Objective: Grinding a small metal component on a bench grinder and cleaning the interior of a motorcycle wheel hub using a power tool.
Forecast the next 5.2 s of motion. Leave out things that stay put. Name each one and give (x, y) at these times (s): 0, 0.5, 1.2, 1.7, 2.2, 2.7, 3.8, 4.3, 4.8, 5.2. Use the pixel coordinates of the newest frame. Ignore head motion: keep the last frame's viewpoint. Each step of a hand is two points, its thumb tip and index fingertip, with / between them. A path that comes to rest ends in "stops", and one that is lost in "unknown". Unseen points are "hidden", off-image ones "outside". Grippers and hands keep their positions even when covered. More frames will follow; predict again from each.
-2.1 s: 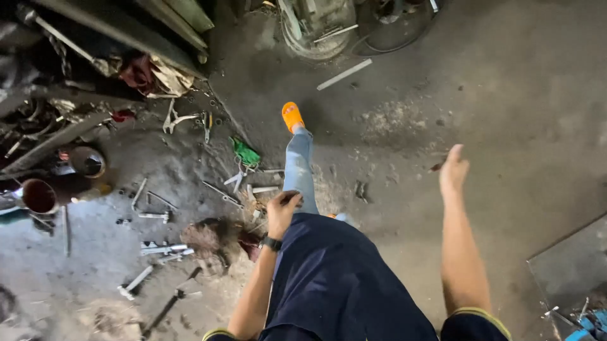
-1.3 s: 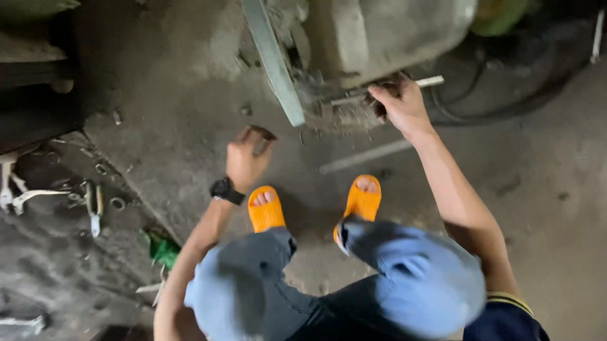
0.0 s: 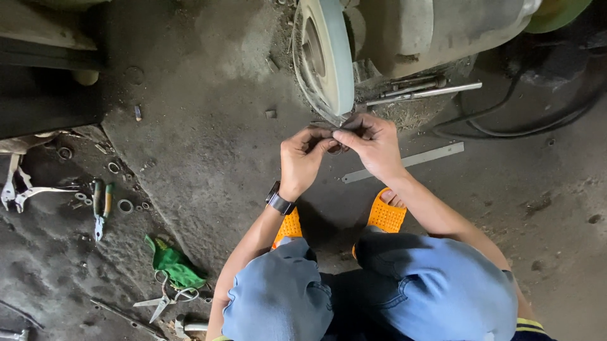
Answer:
small metal component: (336, 129) (336, 129) (334, 124) (335, 123) (335, 123) (336, 122) (342, 142) (358, 187) (362, 193) (360, 189)
left hand: (335, 139)/(332, 135) (335, 139)/(335, 134) (335, 136)/(334, 130) (334, 135)/(334, 130) (335, 135)/(334, 131) (337, 135)/(336, 132) (339, 153)/(337, 148) (352, 193)/(351, 191) (354, 201)/(355, 197) (357, 197)/(356, 194)
right hand: (334, 133)/(342, 136) (334, 133)/(342, 133) (329, 128)/(336, 133) (333, 127)/(339, 130) (330, 126)/(338, 129) (331, 127)/(339, 130) (337, 143)/(342, 145) (354, 190)/(355, 184) (355, 198)/(361, 192) (351, 194)/(359, 189)

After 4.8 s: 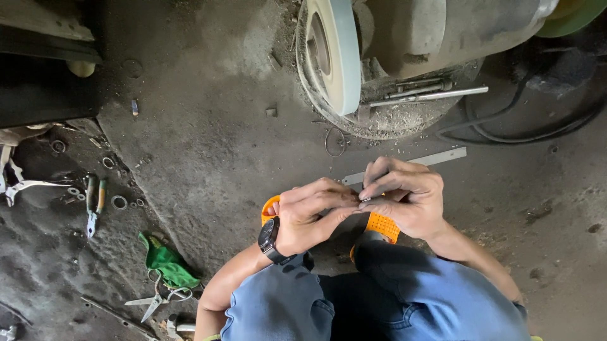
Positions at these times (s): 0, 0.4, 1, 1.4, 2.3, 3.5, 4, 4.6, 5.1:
small metal component: (365, 199) (363, 194) (343, 128) stops
left hand: (356, 207)/(358, 203) (359, 203)/(359, 200) (340, 143)/(339, 141) (342, 139)/(341, 137) (341, 137)/(341, 136) (341, 137)/(340, 134) (346, 141)/(343, 137) stops
right hand: (357, 204)/(364, 198) (353, 199)/(361, 194) (341, 134)/(347, 139) (342, 129)/(347, 134) (339, 128)/(346, 133) (339, 129)/(346, 132) (340, 133)/(346, 135) (340, 127)/(345, 131) (340, 126)/(345, 131)

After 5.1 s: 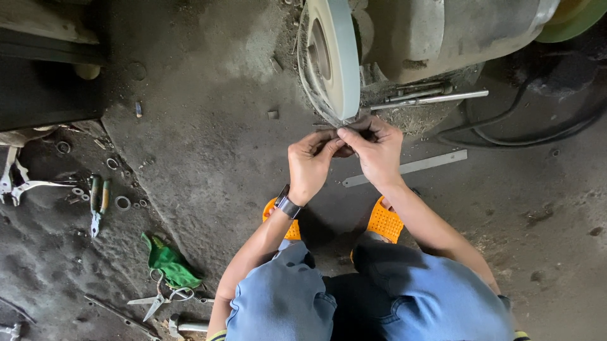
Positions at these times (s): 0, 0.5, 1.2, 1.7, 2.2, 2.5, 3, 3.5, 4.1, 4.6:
small metal component: (342, 125) (343, 124) (346, 129) (362, 186) (369, 198) (370, 200) (369, 194) (348, 136) (345, 126) (346, 126)
left hand: (347, 140)/(345, 135) (347, 139)/(346, 136) (345, 145)/(341, 141) (361, 194)/(357, 190) (362, 200)/(360, 201) (364, 206)/(364, 205) (364, 204)/(365, 201) (350, 151)/(348, 149) (346, 140)/(345, 137) (348, 141)/(347, 138)
right hand: (340, 128)/(345, 132) (340, 127)/(345, 132) (346, 133)/(349, 139) (353, 187)/(357, 185) (358, 202)/(365, 197) (359, 206)/(366, 200) (357, 201)/(369, 196) (347, 138)/(354, 144) (345, 129)/(347, 133) (346, 129)/(349, 134)

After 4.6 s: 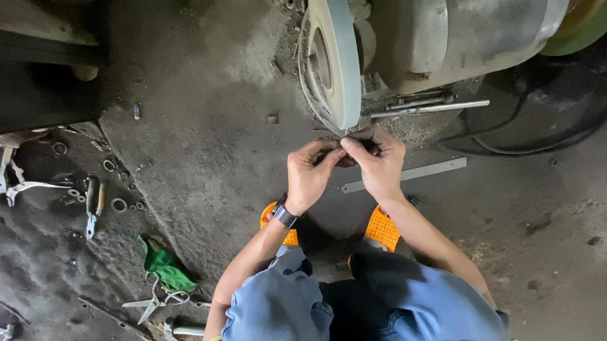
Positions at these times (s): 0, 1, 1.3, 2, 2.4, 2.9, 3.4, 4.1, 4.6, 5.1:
small metal component: (346, 134) (346, 134) (346, 133) (359, 183) (365, 197) (349, 149) (346, 135) stops
left hand: (348, 150)/(346, 146) (348, 149)/(348, 146) (349, 147)/(348, 146) (360, 192)/(355, 187) (358, 202)/(358, 201) (349, 162)/(347, 159) (350, 152)/(348, 148) stops
right hand: (346, 137)/(349, 143) (345, 136)/(348, 141) (345, 136)/(349, 141) (352, 183)/(357, 185) (355, 201)/(361, 195) (346, 151)/(352, 154) (345, 139)/(349, 143) stops

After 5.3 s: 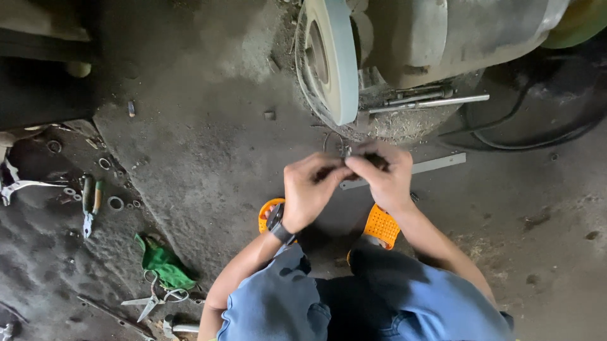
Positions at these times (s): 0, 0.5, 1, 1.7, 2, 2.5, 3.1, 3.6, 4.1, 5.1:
small metal component: (347, 153) (367, 209) (371, 217) (371, 214) (370, 213) (369, 212) (345, 146) (341, 133) stops
left hand: (353, 168)/(347, 162) (361, 212)/(360, 213) (363, 221)/(366, 222) (363, 221)/(367, 222) (361, 218)/(368, 221) (361, 215)/(366, 221) (336, 158)/(337, 155) (338, 146)/(339, 141) (341, 144)/(342, 139) (344, 144)/(342, 140)
right hand: (344, 152)/(351, 157) (360, 211)/(366, 208) (361, 222)/(372, 216) (363, 222)/(374, 214) (364, 220)/(375, 214) (363, 219)/(376, 211) (341, 149)/(347, 150) (339, 139)/(343, 140) stops

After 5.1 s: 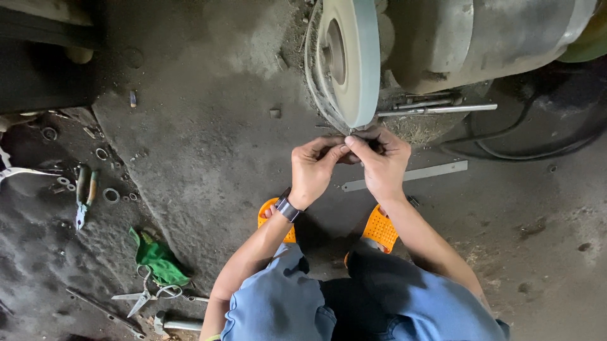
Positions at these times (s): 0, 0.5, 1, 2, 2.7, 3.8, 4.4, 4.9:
small metal component: (351, 133) (351, 132) (353, 137) (350, 133) (351, 133) (375, 209) (337, 181) (180, 207)
left hand: (353, 146)/(352, 141) (353, 145)/(353, 141) (353, 151)/(351, 144) (351, 147)/(351, 144) (353, 146)/(353, 143) (367, 216)/(367, 212) (337, 193)/(345, 195) (195, 216)/(201, 217)
right hand: (348, 136)/(354, 140) (347, 136)/(352, 139) (352, 142)/(356, 145) (349, 138)/(353, 140) (350, 136)/(353, 140) (368, 212)/(375, 209) (435, 111)/(431, 116) (446, 139)/(467, 154)

